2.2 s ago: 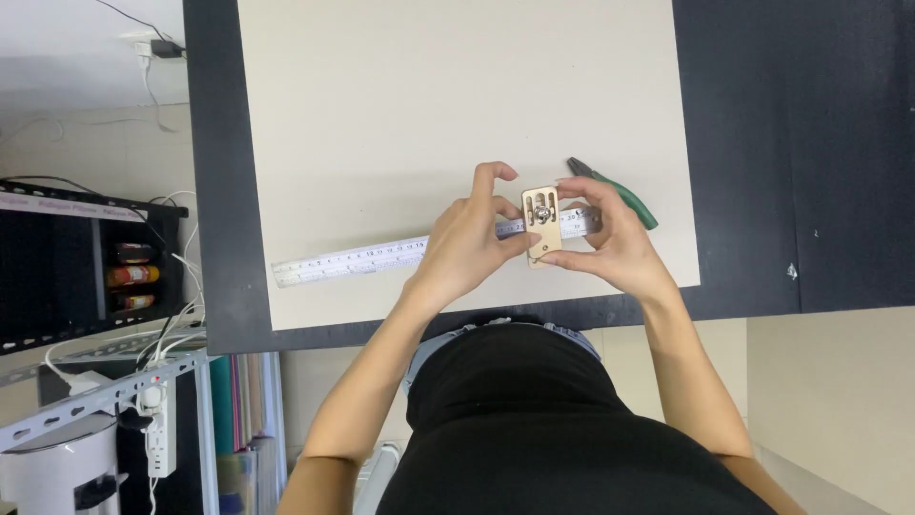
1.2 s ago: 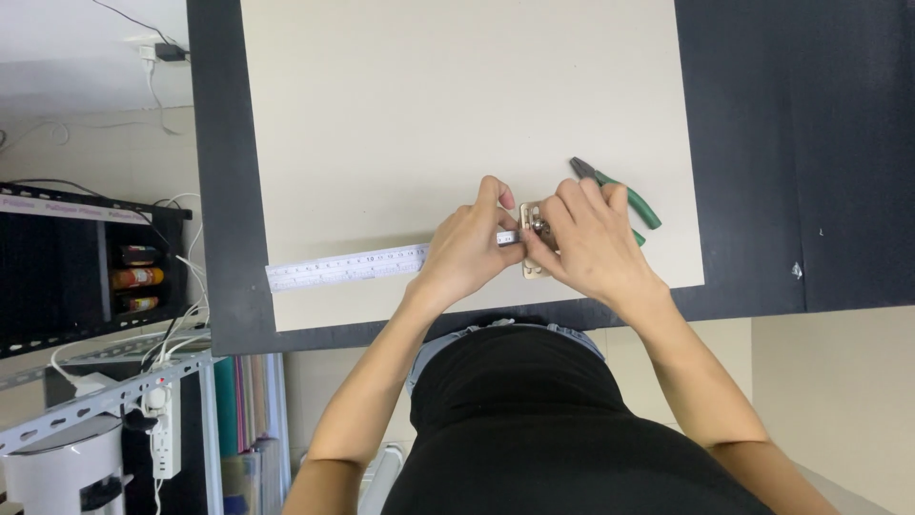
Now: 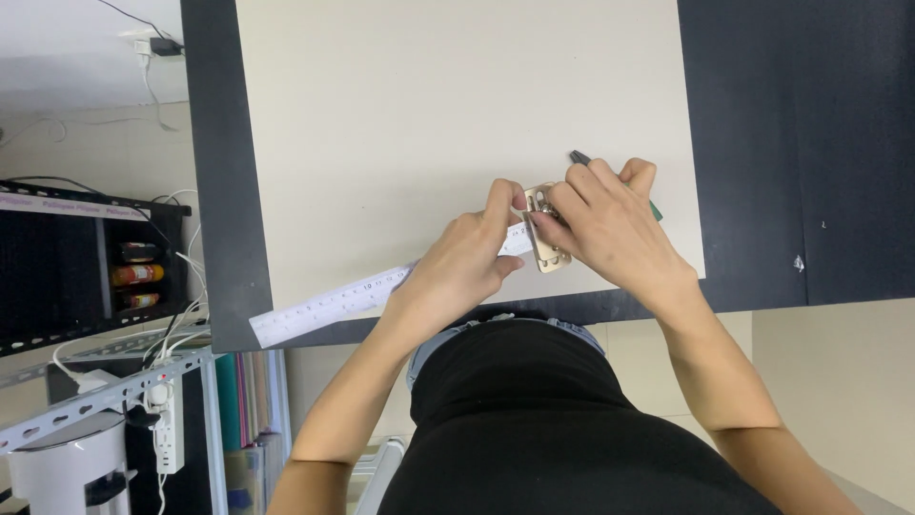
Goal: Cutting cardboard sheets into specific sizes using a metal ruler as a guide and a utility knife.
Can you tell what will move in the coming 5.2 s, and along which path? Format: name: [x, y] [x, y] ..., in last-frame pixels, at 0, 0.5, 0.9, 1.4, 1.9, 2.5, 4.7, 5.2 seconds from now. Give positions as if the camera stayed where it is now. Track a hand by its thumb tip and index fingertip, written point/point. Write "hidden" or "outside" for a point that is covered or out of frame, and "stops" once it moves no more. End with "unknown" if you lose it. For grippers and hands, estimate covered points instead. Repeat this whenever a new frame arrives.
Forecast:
short metal ruler with wooden stop: [422, 272] [428, 281] [406, 262] [455, 294] [488, 242] [490, 243] hidden hidden
left hand: [512, 271]/[524, 212] [523, 264]/[528, 216] [503, 279]/[521, 233] [541, 249]/[552, 222] [547, 235]/[538, 210] [542, 261]/[547, 232] unknown
right hand: [533, 216]/[563, 214] [530, 201]/[557, 225] [525, 242]/[554, 234] [551, 186]/[561, 213] [589, 207]/[563, 216] [587, 238]/[574, 262] unknown

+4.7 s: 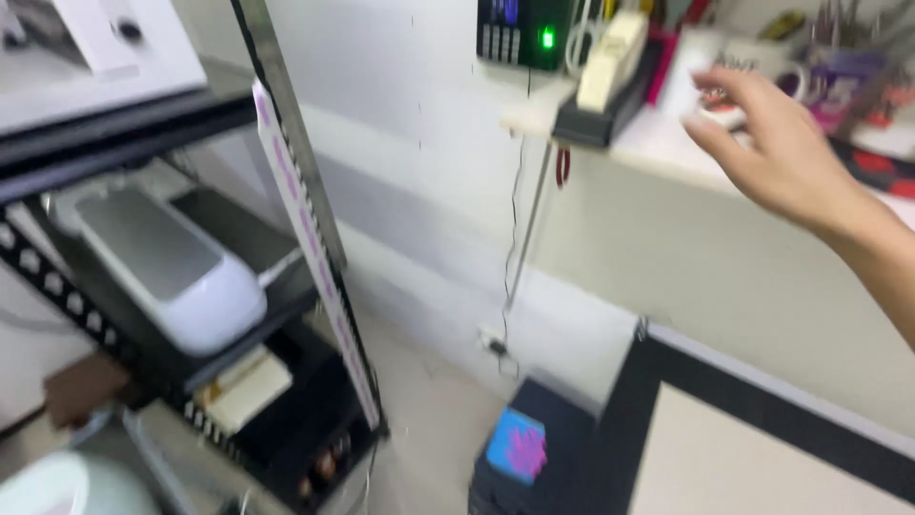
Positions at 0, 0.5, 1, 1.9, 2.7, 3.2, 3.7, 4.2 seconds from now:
short metal ruler with wooden stop: hidden hidden hidden outside outside outside outside [627, 436]
large cardboard sheet: [772, 479] [772, 479] [772, 479] outside outside outside outside outside
blue utility knife: hidden outside [703, 255] outside outside outside outside outside
right hand: [694, 130]/[696, 87] outside [668, 306]/[664, 261] outside outside outside outside outside

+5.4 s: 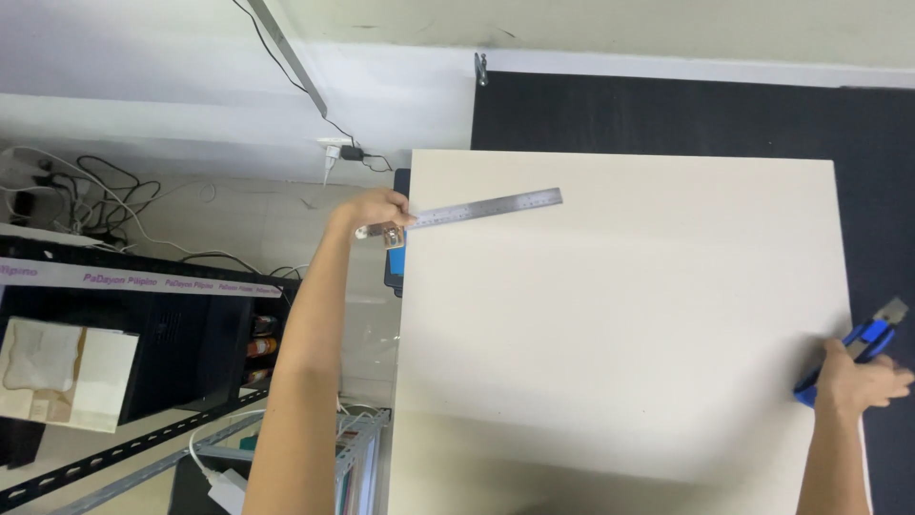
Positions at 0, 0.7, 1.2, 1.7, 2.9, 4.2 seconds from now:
short metal ruler with wooden stop: [460, 213] [474, 184] [484, 181] [483, 178] [479, 344] outside
blue utility knife: [854, 348] [699, 240] [586, 232] [588, 242] [606, 388] [653, 477]
left hand: [411, 220]/[400, 222] [435, 183]/[425, 151] [446, 180]/[430, 148] [450, 178]/[430, 147] [438, 324]/[420, 275] [421, 479]/[398, 400]
right hand: [828, 334]/[862, 356] [687, 236]/[697, 241] [584, 239]/[594, 205] [583, 234]/[584, 200] [600, 412]/[619, 377] [639, 485]/[680, 475]

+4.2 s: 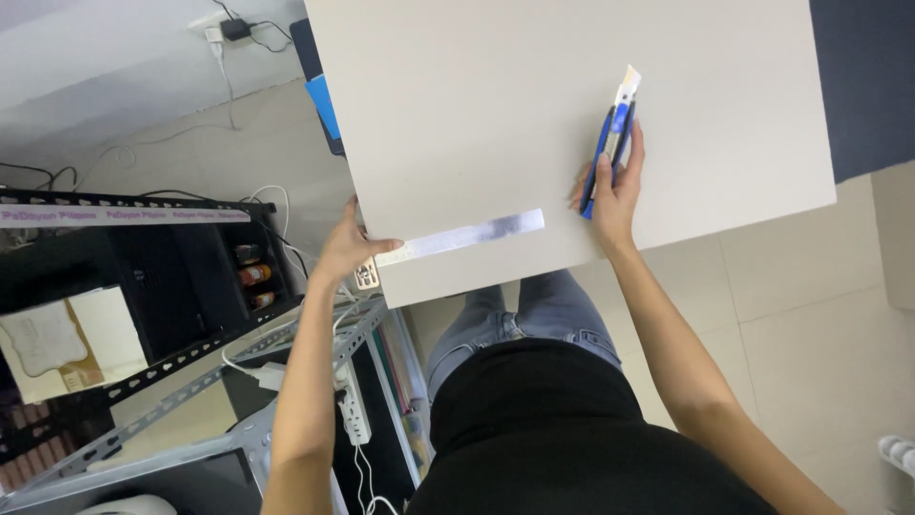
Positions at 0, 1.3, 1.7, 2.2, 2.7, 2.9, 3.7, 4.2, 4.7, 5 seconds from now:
short metal ruler with wooden stop: [442, 242] [482, 264] [514, 289] [551, 289] [581, 264] [653, 267] [347, 150] [345, 27] outside outside
large cardboard sheet: [572, 79] [564, 78] [676, 30] [696, 8] outside outside [533, 109] [559, 64] [565, 47] [575, 56]
blue utility knife: [612, 140] [699, 240] [911, 93] outside outside outside [819, 146] [828, 174] [780, 100] [737, 77]
left hand: [403, 242]/[357, 193] [439, 274]/[410, 245] [466, 290]/[445, 267] [496, 288]/[487, 266] [713, 305]/[690, 270] [597, 292]/[576, 270] [317, 191]/[306, 195] [301, 52]/[279, 51] outside outside
right hand: [601, 155]/[635, 124] [667, 219]/[679, 232] [848, 125]/[888, 102] unknown

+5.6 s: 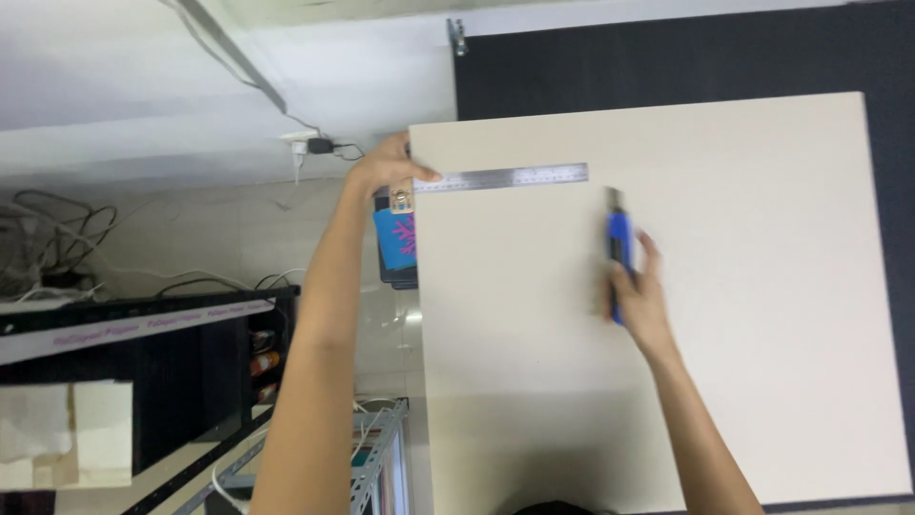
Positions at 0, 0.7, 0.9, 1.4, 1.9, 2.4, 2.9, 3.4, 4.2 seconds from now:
short metal ruler with wooden stop: [480, 179] [486, 177] [487, 193] [502, 288] [501, 302] [505, 330] [513, 455] stops
large cardboard sheet: [652, 300] [652, 300] [652, 300] [652, 300] [652, 300] [652, 300] [652, 300] [652, 300] [635, 291]
blue utility knife: [619, 252] [607, 216] [645, 256] [635, 327] [621, 336] [685, 405] [713, 444] [648, 507] outside
left hand: [446, 181]/[434, 143] [457, 180]/[433, 149] [457, 193]/[434, 160] [458, 285]/[432, 240] [463, 297]/[433, 254] [463, 327]/[436, 275] [469, 450]/[439, 383] [470, 451]/[435, 401] [469, 452]/[443, 405]
right hand: [622, 269]/[641, 239] [616, 247]/[610, 206] [645, 269]/[656, 229] [634, 357]/[646, 312] [626, 372]/[624, 328] [677, 422]/[693, 382] [696, 460]/[740, 439] outside/[655, 500] outside

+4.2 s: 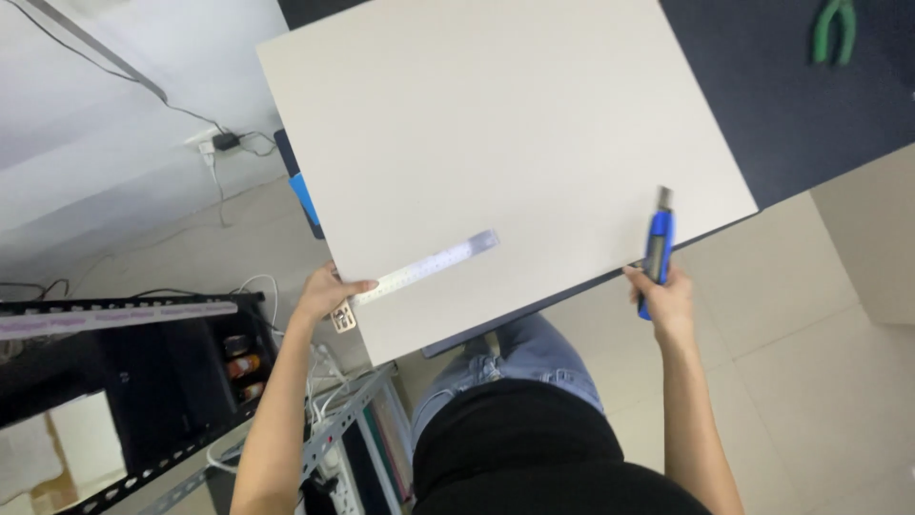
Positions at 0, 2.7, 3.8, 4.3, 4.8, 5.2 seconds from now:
short metal ruler with wooden stop: [409, 275] outside stops
large cardboard sheet: [500, 136] [528, 111] [498, 88] stops
blue utility knife: [656, 253] outside [630, 123] [605, 59] [585, 62] [584, 57]
long metal ruler: hidden hidden [532, 45] [545, 79] [545, 82] [550, 69]
left hand: [376, 283]/[352, 266] [646, 99]/[661, 75] [577, 165]/[569, 147] [553, 102]/[508, 42] [556, 109]/[508, 44] [564, 96]/[512, 33]
right hand: [628, 267]/[636, 267] outside [627, 155]/[628, 136] [616, 80]/[605, 44] [603, 83]/[585, 51] [617, 77]/[580, 52]

